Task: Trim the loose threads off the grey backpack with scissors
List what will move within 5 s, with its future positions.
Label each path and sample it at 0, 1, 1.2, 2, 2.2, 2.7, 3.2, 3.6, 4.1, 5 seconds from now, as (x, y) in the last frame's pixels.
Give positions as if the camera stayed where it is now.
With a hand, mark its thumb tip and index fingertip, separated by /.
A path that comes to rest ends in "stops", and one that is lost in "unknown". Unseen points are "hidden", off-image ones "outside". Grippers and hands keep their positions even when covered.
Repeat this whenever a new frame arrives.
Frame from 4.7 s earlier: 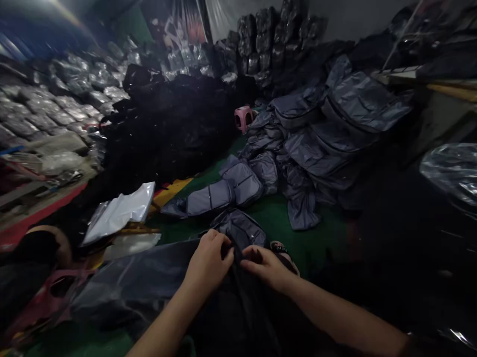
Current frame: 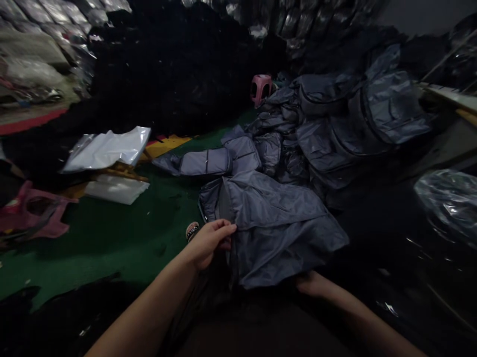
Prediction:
grey backpack: (268, 228) (240, 221) (234, 225) stops
small thread scissors: hidden (240, 221) (242, 212) (237, 219) (229, 224) (235, 218) (236, 219) (231, 224) (235, 212) (245, 212)
left hand: (237, 226)/(231, 232) (207, 235)/(210, 236) (209, 234)/(211, 225) (217, 232)/(221, 222) (212, 230)/(218, 227) (208, 232)/(209, 232) (207, 230)/(208, 231) (207, 230)/(209, 230) (208, 230)/(209, 230) (171, 231)/(163, 231)
right hand: (291, 288)/(290, 287) (233, 229)/(235, 220) (238, 219)/(240, 211) (228, 226)/(228, 229) (218, 231)/(218, 232) (228, 224)/(227, 215) (229, 224)/(227, 218) (225, 228)/(222, 224) (228, 218)/(226, 214) (235, 220)/(238, 209)

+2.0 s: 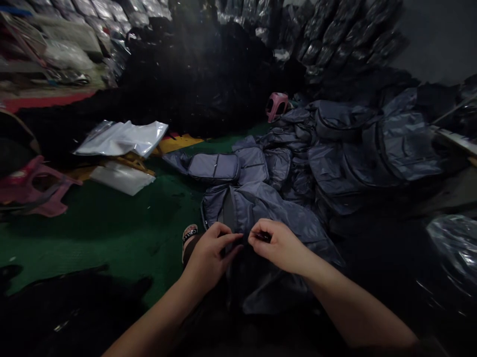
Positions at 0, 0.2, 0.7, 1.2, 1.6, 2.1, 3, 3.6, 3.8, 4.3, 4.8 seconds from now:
small thread scissors: (262, 237) (259, 242) (259, 234) (260, 236) (254, 240) (260, 228) (271, 230) (293, 257) (306, 262) (311, 288) (300, 294)
left hand: (240, 246)/(244, 237) (235, 244)/(240, 241) (229, 244)/(230, 245) (229, 243)/(229, 243) (228, 242)/(230, 243) (229, 243)/(230, 243) (185, 235)/(176, 234) (281, 300)/(285, 289) (292, 305)/(292, 292) (293, 294)/(288, 291) (285, 295)/(288, 296)
right hand: (252, 243)/(252, 245) (247, 247)/(246, 249) (252, 240)/(251, 230) (253, 240)/(250, 233) (248, 244)/(245, 239) (252, 234)/(251, 229) (262, 237)/(262, 226) (284, 260)/(295, 265) (296, 262)/(305, 271) (314, 297)/(313, 287) (303, 303)/(304, 293)

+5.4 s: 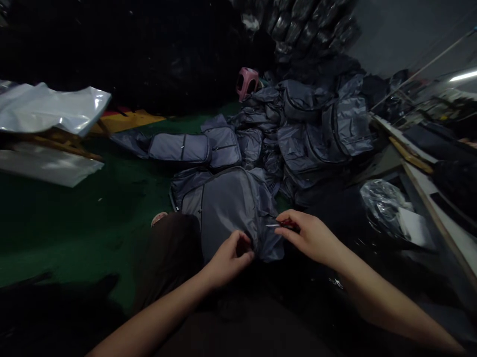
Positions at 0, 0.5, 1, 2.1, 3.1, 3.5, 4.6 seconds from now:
grey backpack: (227, 211) (235, 210) (235, 211) (228, 208) (222, 210) (217, 210) (214, 209)
small thread scissors: (280, 225) (280, 250) (271, 254) (269, 225) (266, 224) (260, 221) (254, 206)
left hand: (255, 254)/(251, 248) (258, 255)/(255, 254) (258, 256)/(255, 254) (240, 228)/(236, 236) (256, 220)/(256, 219) (245, 218)/(246, 218) (245, 207)/(246, 206)
right hand: (277, 233)/(276, 226) (273, 260)/(271, 249) (269, 258)/(267, 252) (261, 223)/(270, 233) (258, 225)/(267, 231) (254, 225)/(262, 222) (254, 209)/(260, 209)

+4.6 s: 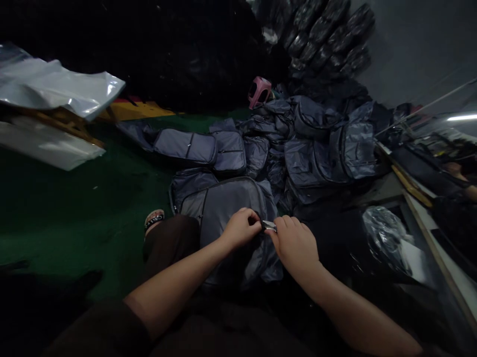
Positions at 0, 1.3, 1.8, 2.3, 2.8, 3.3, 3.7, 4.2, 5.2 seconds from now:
grey backpack: (227, 223) (239, 223) (254, 218) (283, 193) (271, 219) (248, 212) (242, 215) stops
small thread scissors: (270, 225) (303, 244) (307, 246) (362, 228) (286, 258) (267, 214) (259, 236) (257, 238) (251, 235)
left hand: (258, 224)/(259, 223) (265, 243)/(251, 252) (232, 211)/(225, 218) (226, 187)/(219, 192) (259, 225)/(253, 213) (258, 245)/(255, 239) (236, 243)/(235, 233) (237, 246)/(235, 238) (240, 246)/(243, 237)
right hand: (269, 229)/(276, 229) (296, 240)/(298, 241) (299, 240)/(295, 238) (346, 219)/(337, 215) (276, 258)/(269, 256) (261, 217)/(256, 210) (258, 240)/(256, 231) (253, 239)/(250, 236) (251, 239)/(250, 237)

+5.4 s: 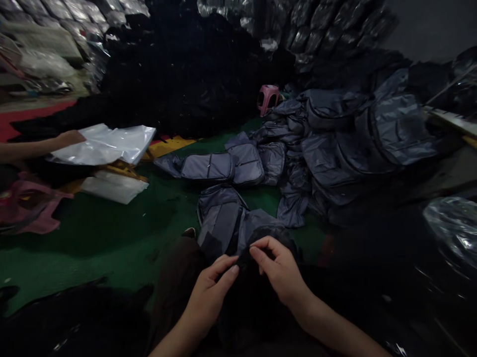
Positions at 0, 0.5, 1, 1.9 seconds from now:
grey backpack: (238, 233) (230, 232) (227, 228) (225, 233)
small thread scissors: (264, 253) (249, 264) (235, 251) hidden
left hand: (239, 268)/(244, 260) (220, 256)/(225, 250) (218, 255)/(220, 246) (217, 257)/(221, 252)
right hand: (254, 249)/(253, 249) (251, 261)/(239, 258) (227, 255)/(220, 260) (235, 246)/(233, 251)

